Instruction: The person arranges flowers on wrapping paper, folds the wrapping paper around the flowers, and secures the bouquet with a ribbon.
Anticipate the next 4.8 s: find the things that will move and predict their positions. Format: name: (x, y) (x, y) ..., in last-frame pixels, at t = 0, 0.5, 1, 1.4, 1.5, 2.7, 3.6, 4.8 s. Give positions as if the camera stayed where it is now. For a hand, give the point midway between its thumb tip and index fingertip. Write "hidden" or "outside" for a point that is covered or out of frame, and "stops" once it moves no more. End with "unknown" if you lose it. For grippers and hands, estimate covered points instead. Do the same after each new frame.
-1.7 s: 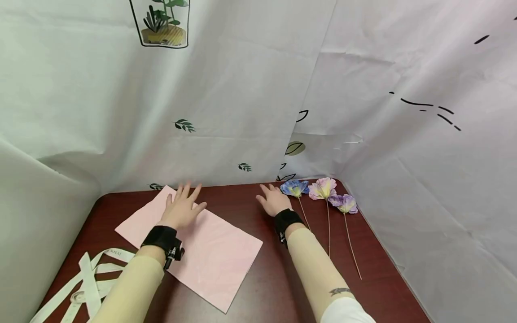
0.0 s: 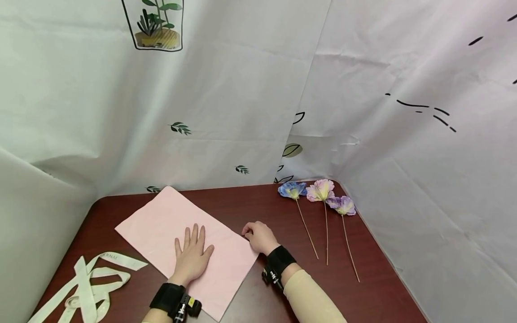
pink and blue wrapping paper: (188, 247) (188, 247) (188, 247) (188, 246) (188, 246) (195, 247) (199, 246) (222, 236)
left hand: (206, 239) (207, 240) (206, 240) (206, 239) (206, 239) (209, 236) (227, 233) (204, 236)
right hand: (245, 237) (244, 238) (244, 238) (243, 237) (241, 237) (233, 233) (230, 239) (254, 240)

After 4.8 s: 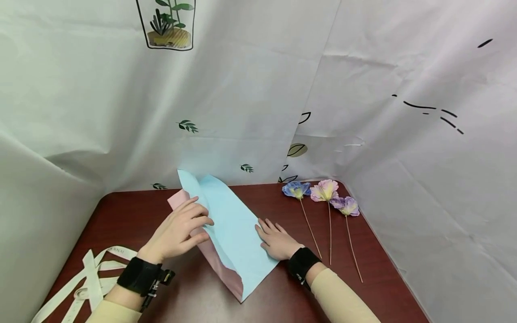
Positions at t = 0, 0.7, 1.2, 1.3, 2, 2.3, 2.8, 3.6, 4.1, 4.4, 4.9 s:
pink and blue wrapping paper: (228, 233) (234, 227) (234, 234) (233, 234) (225, 245) (223, 244) (225, 243) (229, 242) (230, 239) (230, 238) (227, 237)
left hand: (210, 232) (208, 244) (206, 253) (206, 254) (219, 259) (219, 259) (220, 258) (223, 243) (223, 233) stops
right hand: (259, 238) (273, 230) (277, 228) (277, 228) (273, 228) (261, 235) (262, 238) (248, 233) (248, 231) (251, 228) (255, 223)

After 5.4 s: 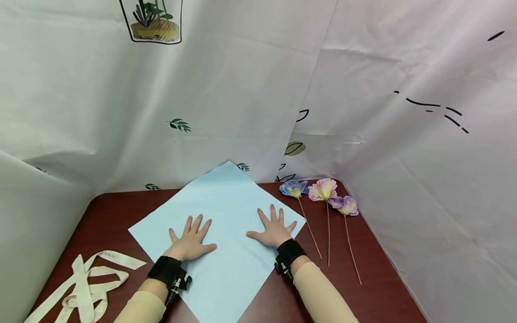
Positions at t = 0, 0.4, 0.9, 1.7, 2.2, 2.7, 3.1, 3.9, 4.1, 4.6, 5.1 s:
pink and blue wrapping paper: (221, 240) (231, 236) stops
blue artificial flower: (300, 202) (300, 202) (300, 202) (300, 202) (300, 202) (300, 202) (300, 202) (300, 202) (300, 202) (300, 203) (287, 196)
right hand: (254, 223) (262, 221) (263, 220) (266, 220) (266, 219) (271, 218) (307, 214) (316, 231) (316, 233) (314, 232) (296, 223)

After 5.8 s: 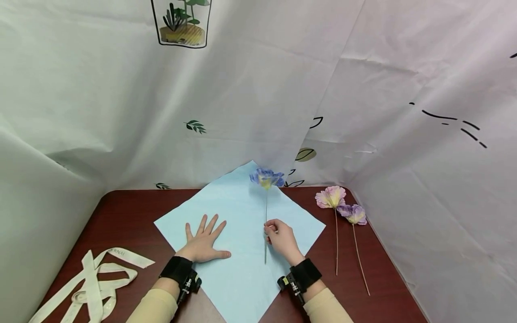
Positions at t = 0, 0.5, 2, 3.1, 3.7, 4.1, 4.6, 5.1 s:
blue artificial flower: (267, 196) (254, 195) (245, 202) (244, 201) (245, 207) stops
right hand: (266, 229) (254, 224) (246, 223) stops

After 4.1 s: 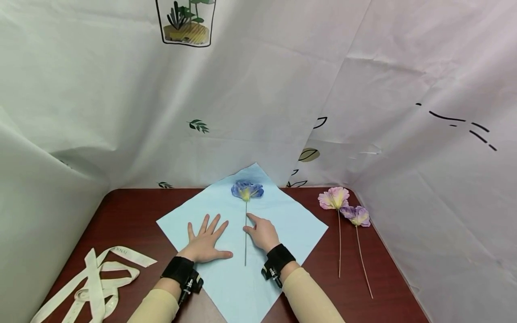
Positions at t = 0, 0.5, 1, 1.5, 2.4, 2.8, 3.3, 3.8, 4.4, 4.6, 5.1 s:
right hand: (246, 223) (246, 224) (247, 222) (247, 222) (305, 220) (346, 232) (343, 237) (342, 238) (344, 239) (343, 238) (338, 236)

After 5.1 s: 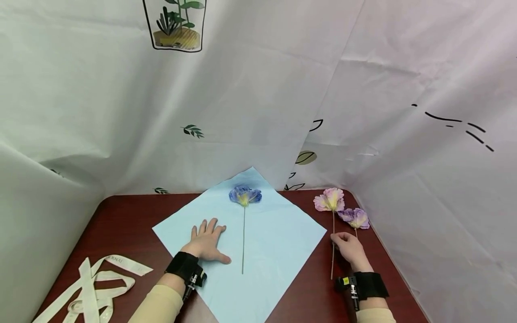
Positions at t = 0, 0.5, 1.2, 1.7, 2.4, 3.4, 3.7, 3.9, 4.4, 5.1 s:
pink artificial flower: (334, 217) (329, 207) (300, 201) (268, 204) (257, 207) (239, 205) (238, 207) (236, 207) (235, 212) (235, 212)
right hand: (336, 239) (331, 232) (297, 230) (266, 233) (252, 228) (241, 222) (242, 226) stops

